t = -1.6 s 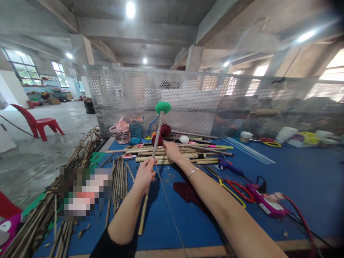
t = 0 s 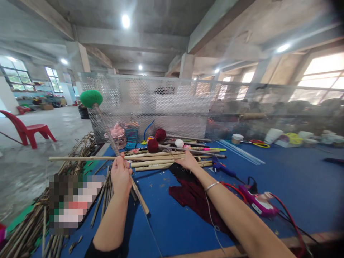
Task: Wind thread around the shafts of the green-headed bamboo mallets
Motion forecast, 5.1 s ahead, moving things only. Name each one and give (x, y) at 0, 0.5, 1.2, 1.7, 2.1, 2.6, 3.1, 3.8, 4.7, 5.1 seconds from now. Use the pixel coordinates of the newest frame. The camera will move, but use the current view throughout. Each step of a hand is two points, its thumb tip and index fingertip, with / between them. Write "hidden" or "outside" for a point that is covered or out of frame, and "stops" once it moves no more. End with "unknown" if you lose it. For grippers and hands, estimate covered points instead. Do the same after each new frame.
green-headed bamboo mallet: (119, 157) (115, 157) (117, 156) (131, 155) (140, 155) (152, 159) (152, 162) (154, 163) (160, 170) (161, 171)
long bare bamboo stick: (110, 158) (110, 158) (110, 158) (110, 158) (124, 155) (148, 157) stops
grey thread: (147, 222) (145, 219) (144, 216) (149, 224) (150, 219) (154, 221) (155, 214) (159, 210) (165, 210) (173, 215)
left hand: (122, 155)/(125, 153) (117, 155)/(120, 152) (118, 156)/(121, 153) (134, 154)/(136, 155) (142, 155)/(144, 156) (156, 157)/(157, 159) (155, 159)/(156, 161) (158, 162)/(157, 162) (162, 168)/(165, 172) (168, 174)/(164, 168)
right hand: (176, 161)/(182, 154) (187, 154)/(184, 155) (189, 155)/(186, 155) (180, 163)/(183, 155) (159, 158)/(153, 151) (162, 154)/(157, 155) (168, 167)/(167, 173) (159, 174)/(158, 172) (166, 170)/(165, 174) (167, 169)/(167, 173)

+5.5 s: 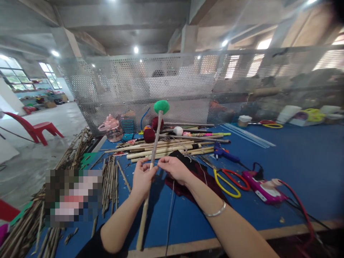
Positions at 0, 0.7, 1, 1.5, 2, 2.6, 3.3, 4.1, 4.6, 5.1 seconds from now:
green-headed bamboo mallet: (152, 165) (158, 167) (158, 168) (160, 168) (160, 169) (159, 169) stops
grey thread: (171, 209) (171, 212) (169, 211) (172, 201) (173, 201) (172, 201) (174, 207) (173, 209) stops
left hand: (159, 166)/(152, 160) (162, 168)/(158, 169) (159, 166)/(161, 175) (164, 169)/(165, 172) (165, 173)/(161, 173) (166, 174)/(167, 174) (167, 177)/(167, 179) (166, 176)/(165, 178) (164, 174)/(164, 176) (165, 176)/(158, 181)

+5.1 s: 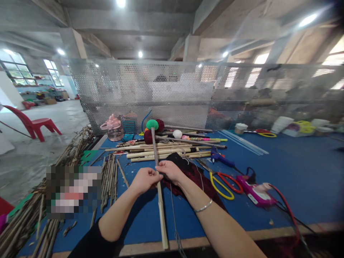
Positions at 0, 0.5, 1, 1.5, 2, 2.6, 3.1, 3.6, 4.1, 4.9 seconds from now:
green-headed bamboo mallet: (157, 170) (158, 170) (159, 171) (157, 172) (159, 171) (159, 171) (162, 174) (163, 178) (161, 181) (162, 182)
grey thread: (173, 207) (174, 206) (176, 207) (177, 209) (178, 209) (178, 214) (180, 215) (180, 215) (179, 216) (182, 219)
left hand: (163, 175)/(156, 179) (165, 176)/(159, 179) (165, 176)/(163, 180) (167, 179)/(162, 181) (165, 176)/(160, 179) (166, 179)/(161, 181) (170, 181)/(163, 181) (168, 184)/(164, 182) (165, 181)/(160, 184) (165, 180)/(167, 181)
right hand: (155, 167)/(160, 169) (155, 166)/(159, 167) (156, 167)/(159, 172) (155, 169)/(159, 171) (157, 166)/(160, 168) (156, 169)/(159, 173) (158, 169)/(161, 174) (161, 174)/(163, 175) stops

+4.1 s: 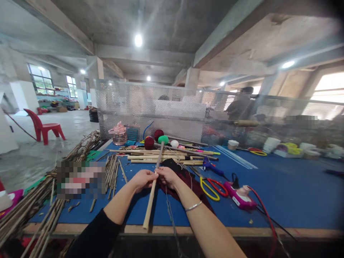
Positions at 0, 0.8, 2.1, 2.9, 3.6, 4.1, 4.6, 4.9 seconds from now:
grey thread: (169, 206) (171, 208) (175, 205) (174, 203) (173, 202) (172, 200) stops
left hand: (160, 175)/(155, 179) (159, 173)/(161, 176) (159, 174)/(161, 175) (161, 175)/(161, 178) (161, 174)/(157, 178) (161, 175)/(160, 179) (162, 175)/(159, 179) (161, 175)/(157, 179)

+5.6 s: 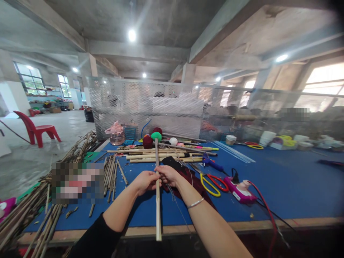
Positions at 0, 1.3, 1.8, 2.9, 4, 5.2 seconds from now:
left hand: (162, 175)/(160, 179) (162, 175)/(156, 179) (162, 175)/(156, 179) (162, 175)/(157, 179) (160, 159)/(154, 165) (157, 160)/(158, 164)

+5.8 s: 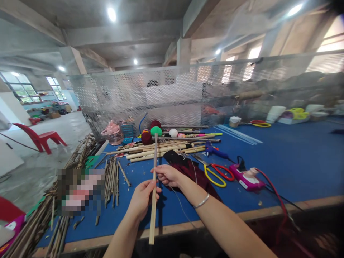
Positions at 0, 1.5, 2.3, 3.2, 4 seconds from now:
left hand: (156, 179)/(159, 182) (157, 184)/(160, 188) (160, 182)/(160, 186) (160, 185)/(157, 187) (156, 183)/(159, 185)

